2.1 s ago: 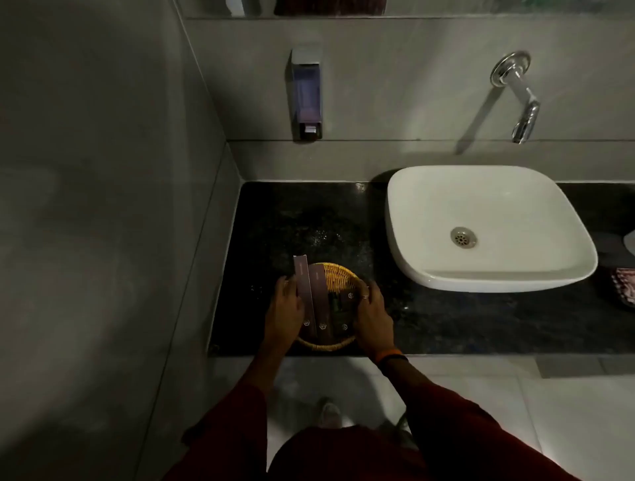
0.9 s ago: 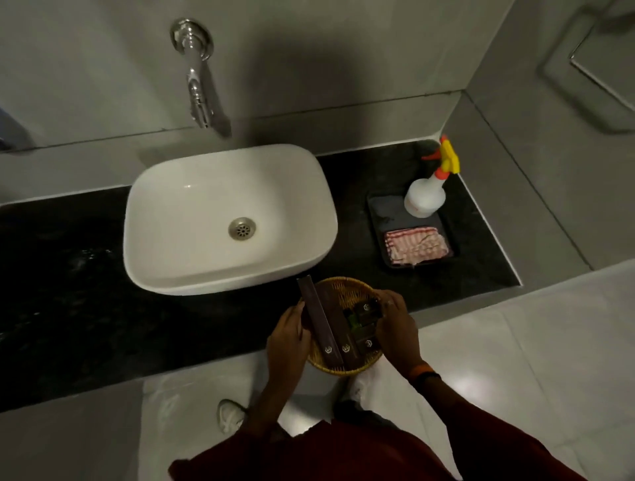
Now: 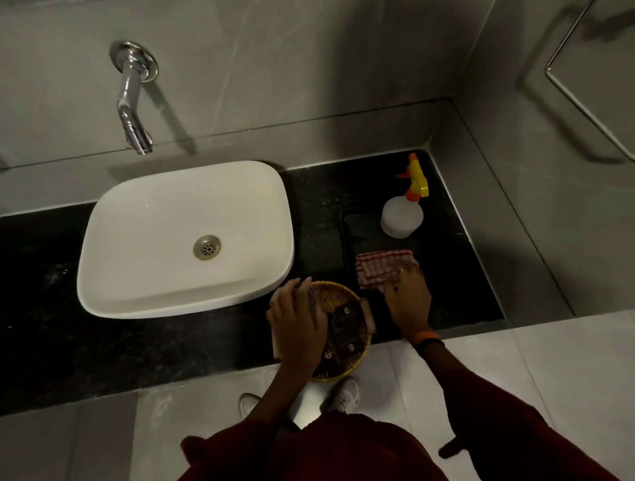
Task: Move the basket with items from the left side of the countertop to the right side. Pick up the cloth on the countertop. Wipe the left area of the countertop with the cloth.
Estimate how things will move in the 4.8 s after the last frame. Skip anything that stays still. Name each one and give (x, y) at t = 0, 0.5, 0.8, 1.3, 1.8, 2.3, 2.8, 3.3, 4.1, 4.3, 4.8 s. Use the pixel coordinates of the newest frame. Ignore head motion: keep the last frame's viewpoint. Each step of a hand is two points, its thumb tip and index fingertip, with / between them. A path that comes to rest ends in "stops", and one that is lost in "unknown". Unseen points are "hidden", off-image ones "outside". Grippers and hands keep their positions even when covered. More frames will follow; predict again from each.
red and white checked cloth: (385, 269) (387, 269) (386, 259) (242, 259) (73, 344) (110, 333) (109, 277) (60, 267) (66, 277) (28, 304) outside
left hand: (318, 310)/(308, 283) (382, 262)/(379, 259) (381, 262)/(374, 261) (207, 289)/(216, 269) (20, 370)/(30, 350) (39, 349)/(47, 326) (50, 349)/(43, 324) (50, 348)/(41, 322) (47, 273)/(47, 252) (6, 307)/outside outside
right hand: (388, 279)/(394, 267) (403, 267)/(409, 253) (397, 257)/(388, 249) (248, 259)/(251, 247) (58, 348)/(54, 338) (62, 340)/(107, 323) (64, 293)/(96, 264) (24, 289)/(39, 256) (71, 314)/(89, 287) stops

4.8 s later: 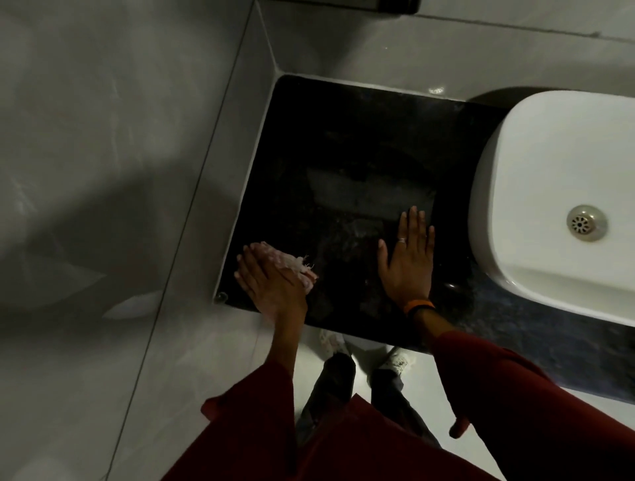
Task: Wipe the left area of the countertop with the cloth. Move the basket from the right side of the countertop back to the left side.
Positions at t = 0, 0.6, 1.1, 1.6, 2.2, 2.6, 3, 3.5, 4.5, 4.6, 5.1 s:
round wicker basket with toiletries: outside outside outside outside outside outside outside outside (577, 386) (529, 378) (361, 291)
red and white checked cloth: (281, 268) (286, 285) (294, 312) (376, 338) (371, 236) (371, 195) stops
left hand: (276, 267)/(253, 251) (264, 237)/(258, 210) (284, 238)/(287, 212) (315, 253)/(316, 227) (344, 220)/(340, 207) (349, 193)/(352, 173) (410, 249)/(408, 207) outside (568, 403)/(579, 354) (521, 394)/(526, 348) (316, 303)/(320, 258)
right hand: (385, 242)/(409, 216) (259, 311)/(257, 275) (308, 333)/(282, 314) (381, 322)/(368, 322) (395, 241)/(401, 224) (392, 206)/(404, 181) (424, 261)/(445, 228) outside outside outside/(634, 391) (423, 306)/(421, 287)

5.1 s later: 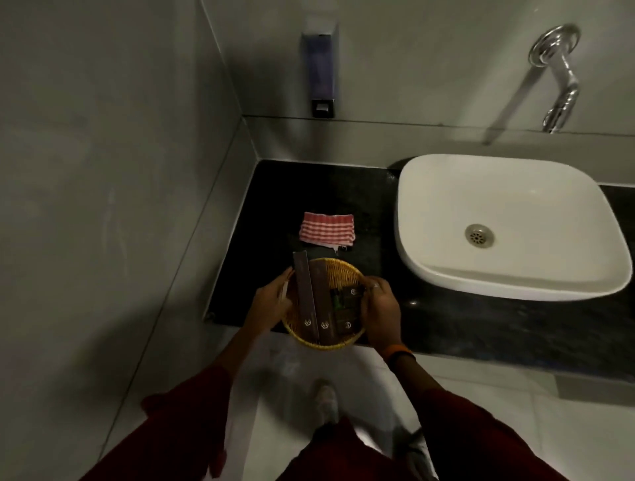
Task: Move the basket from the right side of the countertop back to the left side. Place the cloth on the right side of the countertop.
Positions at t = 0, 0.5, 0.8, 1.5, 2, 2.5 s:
round wicker basket with toiletries: (325, 303) (327, 288) stops
red and white checked cloth: (327, 229) (327, 229) (327, 229) (398, 192) outside outside
left hand: (286, 302)/(288, 268) (295, 273)/(292, 250) (290, 215)/(289, 212) (381, 185)/(380, 173) outside outside
right hand: (366, 294)/(364, 282) (358, 270)/(362, 264) (351, 231)/(359, 226) (421, 182)/(421, 184) outside outside

